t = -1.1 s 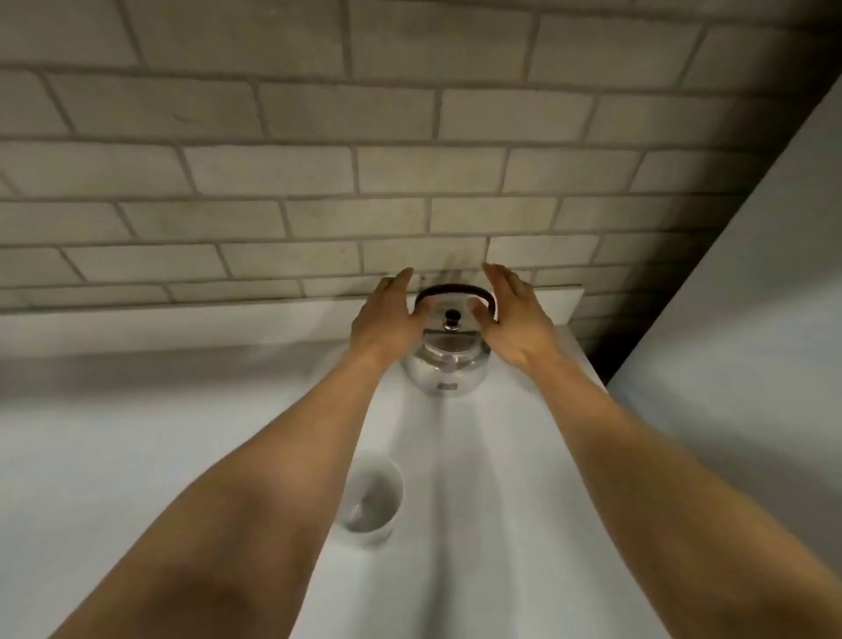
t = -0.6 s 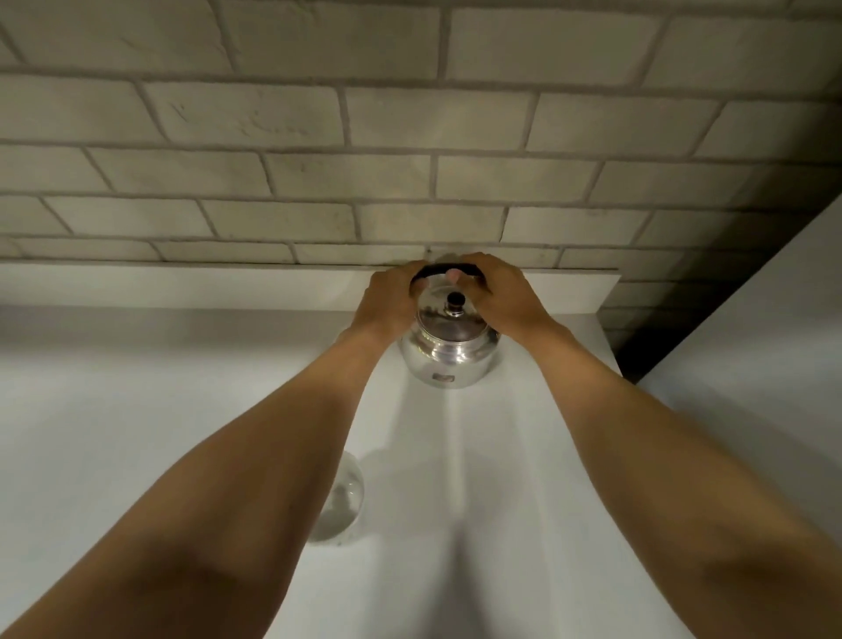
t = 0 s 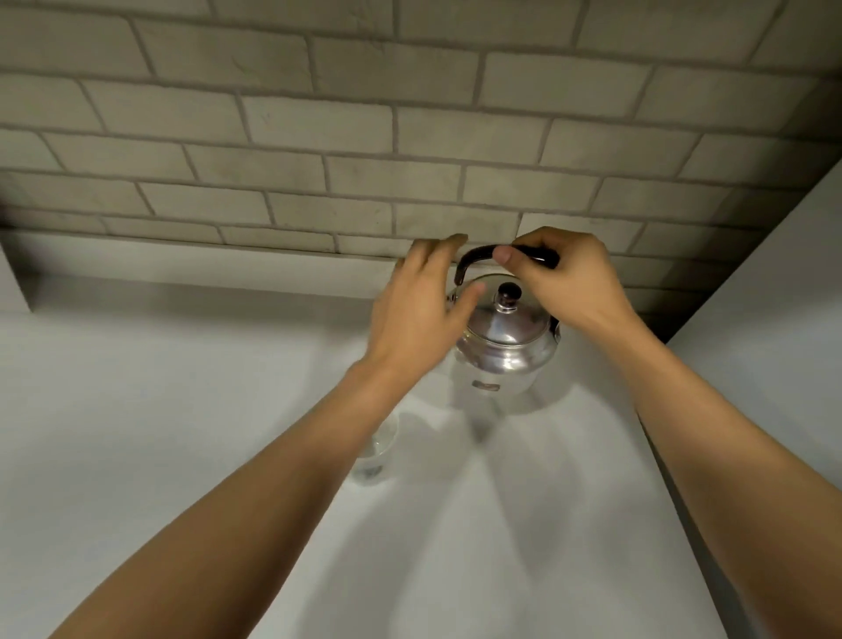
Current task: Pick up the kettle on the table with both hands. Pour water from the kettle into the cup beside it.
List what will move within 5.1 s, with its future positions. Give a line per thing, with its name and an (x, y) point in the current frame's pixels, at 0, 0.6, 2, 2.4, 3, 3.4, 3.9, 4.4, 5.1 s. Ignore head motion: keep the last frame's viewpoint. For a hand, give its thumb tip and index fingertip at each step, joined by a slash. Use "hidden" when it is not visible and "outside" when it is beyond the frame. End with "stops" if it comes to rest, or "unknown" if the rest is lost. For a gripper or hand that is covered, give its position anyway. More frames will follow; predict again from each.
silver kettle with black handle: (504, 332) (522, 437) (516, 422) (524, 415) (526, 412) (529, 411) (528, 407) (525, 405) (515, 410)
left hand: (479, 285)/(463, 238) (518, 459)/(498, 396) (496, 435)/(466, 384) (499, 429)/(468, 381) (499, 429)/(467, 381) (500, 427)/(466, 378) (498, 422)/(463, 375) (493, 421)/(462, 373) (486, 425)/(455, 378)
right hand: (501, 247)/(503, 254) (493, 344)/(497, 338) (374, 362)/(398, 342) (377, 361)/(394, 342) (369, 368)/(391, 342) (372, 364)/(393, 340) (366, 362)/(390, 336) (363, 360)/(387, 336) (356, 361)/(382, 337)

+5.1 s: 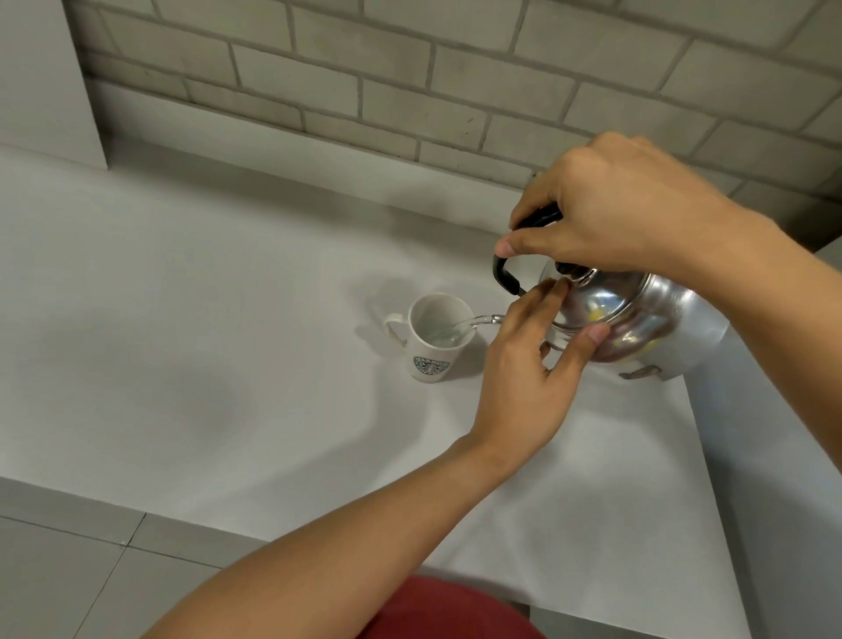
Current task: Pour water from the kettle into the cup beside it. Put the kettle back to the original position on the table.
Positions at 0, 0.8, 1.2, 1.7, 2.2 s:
silver kettle with black handle: (629, 311) (606, 357) (607, 343) (578, 267) (545, 243)
left hand: (593, 322)/(561, 280) (576, 334)/(558, 312) (581, 273)/(588, 260) (556, 199)/(561, 194) (529, 194)/(531, 187)
right hand: (489, 237)/(506, 224) (624, 267)/(628, 253) (651, 269)/(650, 253) (659, 226)/(651, 205) (604, 209)/(596, 199)

